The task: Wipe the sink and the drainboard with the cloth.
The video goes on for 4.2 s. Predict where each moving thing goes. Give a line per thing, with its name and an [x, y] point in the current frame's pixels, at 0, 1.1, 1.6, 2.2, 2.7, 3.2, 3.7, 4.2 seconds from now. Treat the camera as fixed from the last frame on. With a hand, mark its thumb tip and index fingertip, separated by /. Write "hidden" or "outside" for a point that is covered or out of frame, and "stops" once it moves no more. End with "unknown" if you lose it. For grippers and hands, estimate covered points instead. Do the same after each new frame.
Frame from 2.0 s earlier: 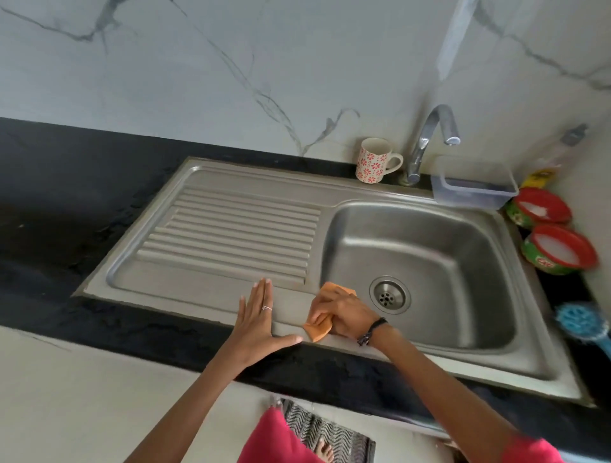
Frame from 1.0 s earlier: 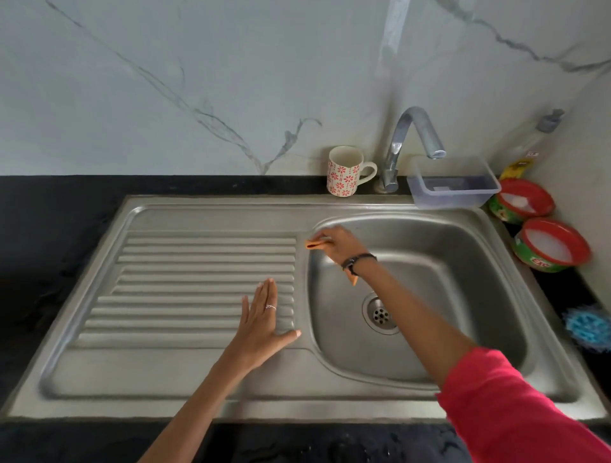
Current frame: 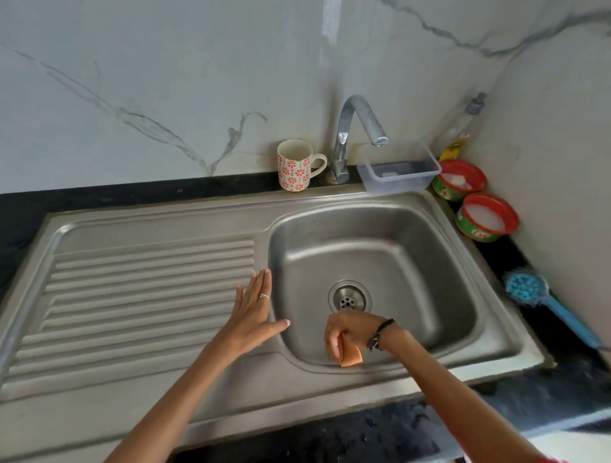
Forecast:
orange cloth: [349, 353] [326, 226] [282, 242] [296, 306] [282, 261] [281, 303] [302, 349] [308, 339]
left hand: [288, 317]/[266, 267] [267, 267]/[257, 227] [267, 266]/[258, 226] [267, 268]/[259, 229] [266, 267]/[259, 228] [267, 266]/[259, 229] [281, 343]/[267, 276] [308, 371]/[283, 301]
right hand: [346, 341]/[333, 358] [339, 215]/[337, 211] [292, 248]/[283, 229] [309, 299]/[292, 289] [288, 258]/[281, 249] [287, 304]/[278, 294] [316, 350]/[303, 349] [292, 340]/[294, 338]

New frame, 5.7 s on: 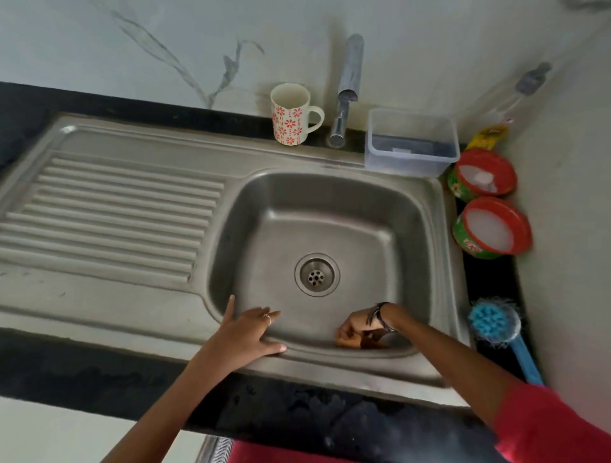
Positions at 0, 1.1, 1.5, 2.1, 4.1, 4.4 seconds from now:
orange cloth: [355, 338] [396, 355] [379, 342] [413, 265] [284, 192] [282, 216]
left hand: [289, 342]/[283, 303] [329, 355]/[325, 326] [344, 359]/[337, 341] [359, 359]/[360, 343] [225, 229]/[241, 239] [241, 228]/[260, 231]
right hand: [363, 315]/[358, 315] [400, 336]/[389, 352] [380, 336]/[376, 331] [390, 286]/[394, 287] [280, 200]/[286, 195] [285, 217]/[288, 209]

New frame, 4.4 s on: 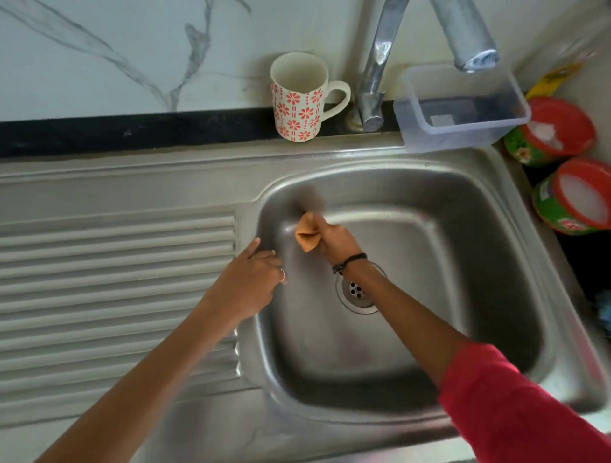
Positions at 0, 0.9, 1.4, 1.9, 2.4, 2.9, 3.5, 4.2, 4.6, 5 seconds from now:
orange cloth: [307, 232] [292, 255] [353, 353] [399, 285] [380, 268] [436, 332] [371, 304] [391, 274] [382, 261] [390, 259]
left hand: [273, 270]/[296, 264] [281, 290]/[282, 284] [327, 359]/[323, 352] [392, 411]/[377, 398] [395, 410]/[385, 396] [396, 410]/[385, 392] [393, 411]/[380, 393] [368, 324]/[359, 311] [368, 315]/[349, 264] [369, 305]/[350, 257]
right hand: [314, 233]/[311, 221] [292, 267]/[283, 258] [369, 386]/[351, 360] [399, 285]/[401, 289] [390, 275]/[381, 267] [430, 322]/[424, 321] [392, 310]/[385, 310] [413, 237]/[424, 273] [390, 270]/[395, 261] [396, 273]/[404, 266]

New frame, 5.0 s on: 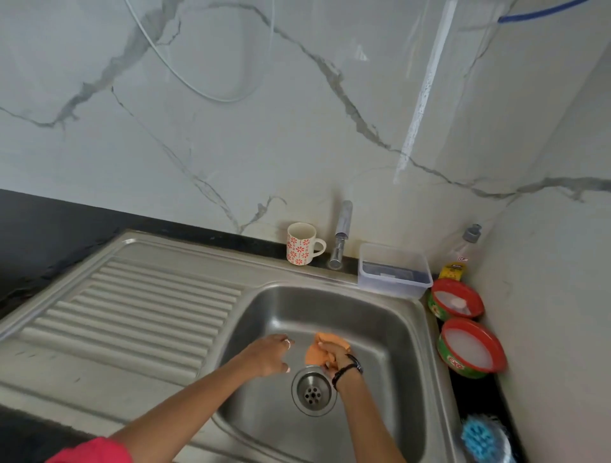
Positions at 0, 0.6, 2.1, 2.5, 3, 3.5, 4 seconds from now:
orange cloth: [325, 350] [335, 348] [394, 264] [384, 279] stops
blue scrub brush: [494, 447] [494, 447] [494, 447] [494, 447] [494, 447] [494, 447] [507, 461]
left hand: [291, 364]/[293, 332] [336, 343]/[332, 309] [383, 249]/[381, 232] [371, 265]/[372, 261] [386, 267]/[392, 270] [417, 388]/[429, 389] [436, 401]/[446, 388]
right hand: [318, 351]/[322, 345] [354, 307]/[332, 332] [421, 254]/[418, 230] [409, 259]/[407, 259] [410, 262]/[406, 266] [466, 386]/[455, 377] outside

